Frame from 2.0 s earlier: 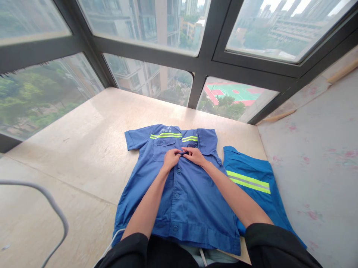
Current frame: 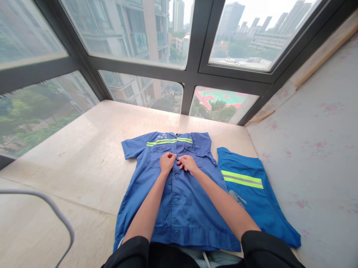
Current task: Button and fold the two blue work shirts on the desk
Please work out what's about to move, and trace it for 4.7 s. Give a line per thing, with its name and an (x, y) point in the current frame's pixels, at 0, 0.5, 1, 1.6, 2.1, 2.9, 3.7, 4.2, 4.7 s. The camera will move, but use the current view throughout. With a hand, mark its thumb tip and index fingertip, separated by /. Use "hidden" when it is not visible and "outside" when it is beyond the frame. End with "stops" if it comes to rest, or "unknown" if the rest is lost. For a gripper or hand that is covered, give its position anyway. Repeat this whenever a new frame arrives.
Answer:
left hand: (175, 155)/(175, 157) (175, 162)/(176, 156) (179, 175)/(178, 162) unknown
right hand: (178, 158)/(179, 161) (179, 158)/(179, 160) (181, 172)/(176, 169) (199, 160)/(195, 151) (220, 144)/(218, 146) (191, 133)/(186, 133) (191, 144)/(192, 145) (195, 134)/(192, 130) (178, 125)/(183, 129)

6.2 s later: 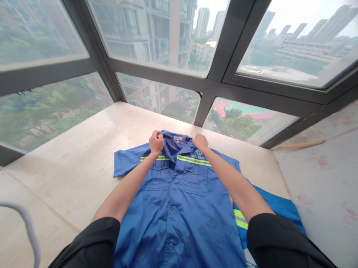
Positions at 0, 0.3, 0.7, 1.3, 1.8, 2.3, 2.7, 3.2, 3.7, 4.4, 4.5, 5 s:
left hand: (159, 135)/(162, 134) (162, 139)/(165, 133) (186, 143)/(188, 140) (192, 136)/(189, 139) (191, 136)/(186, 138) (183, 129)/(177, 126) (167, 147)/(158, 148) (174, 155)/(174, 144) (177, 162)/(178, 151) (178, 160)/(178, 153) stops
right hand: (193, 140)/(195, 139) (190, 144)/(194, 141) (197, 148)/(196, 147) (204, 139)/(204, 139) (203, 144)/(202, 141) (203, 138)/(204, 143) (190, 151)/(189, 151) (187, 159)/(180, 151) (184, 160)/(180, 161) stops

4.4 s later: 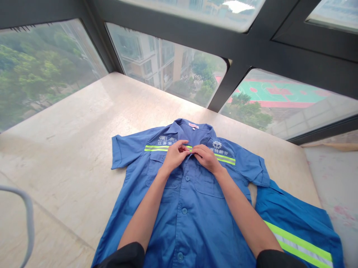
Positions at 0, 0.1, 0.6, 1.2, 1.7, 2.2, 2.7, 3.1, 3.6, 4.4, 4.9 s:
right hand: (195, 153)/(190, 154) (195, 153)/(191, 154) (197, 153)/(190, 151) (197, 153)/(190, 151) (197, 151)/(189, 150) (196, 151)/(190, 150) (196, 151)/(190, 151) (197, 151)/(192, 143) (195, 150)/(197, 151) (191, 153)/(193, 157) (191, 154)/(193, 158)

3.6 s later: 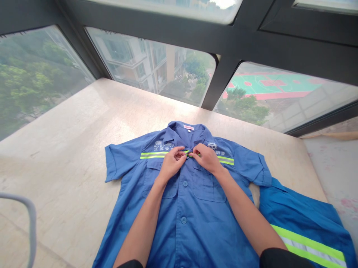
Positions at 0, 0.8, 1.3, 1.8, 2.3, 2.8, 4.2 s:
left hand: (186, 156)/(186, 148) (186, 154)/(183, 147) (185, 154)/(183, 149) (183, 153)/(184, 151) (183, 153)/(184, 150) (182, 151)/(178, 139) (169, 124)/(169, 123)
right hand: (191, 153)/(193, 154) (186, 157)/(189, 160) (187, 158)/(189, 162) (187, 157)/(190, 158) (193, 151)/(191, 146) (201, 145)/(201, 136) (203, 130)/(206, 127)

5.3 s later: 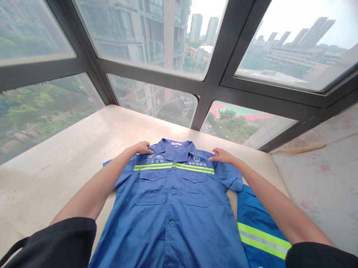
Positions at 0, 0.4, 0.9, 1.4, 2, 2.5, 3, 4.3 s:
blue short-sleeved work shirt with thin reflective stripe: (172, 223) (171, 214) stops
left hand: (153, 152)/(149, 150) (150, 142)/(146, 145) (154, 144)/(151, 145) (151, 145)/(150, 148) (150, 150)/(150, 151) (142, 146)/(144, 144) (140, 150)/(140, 148) (142, 141)/(142, 143)
right hand: (210, 159)/(211, 153) (225, 157)/(228, 163) (207, 152)/(205, 150) (207, 149)/(204, 150) (205, 149)/(204, 151) (207, 148)/(208, 149) (211, 154)/(213, 152) (208, 151)/(207, 151)

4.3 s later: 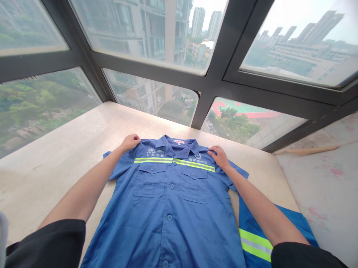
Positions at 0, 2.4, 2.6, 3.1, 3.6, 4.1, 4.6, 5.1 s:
left hand: (140, 140)/(140, 142) (216, 171)/(209, 155) stops

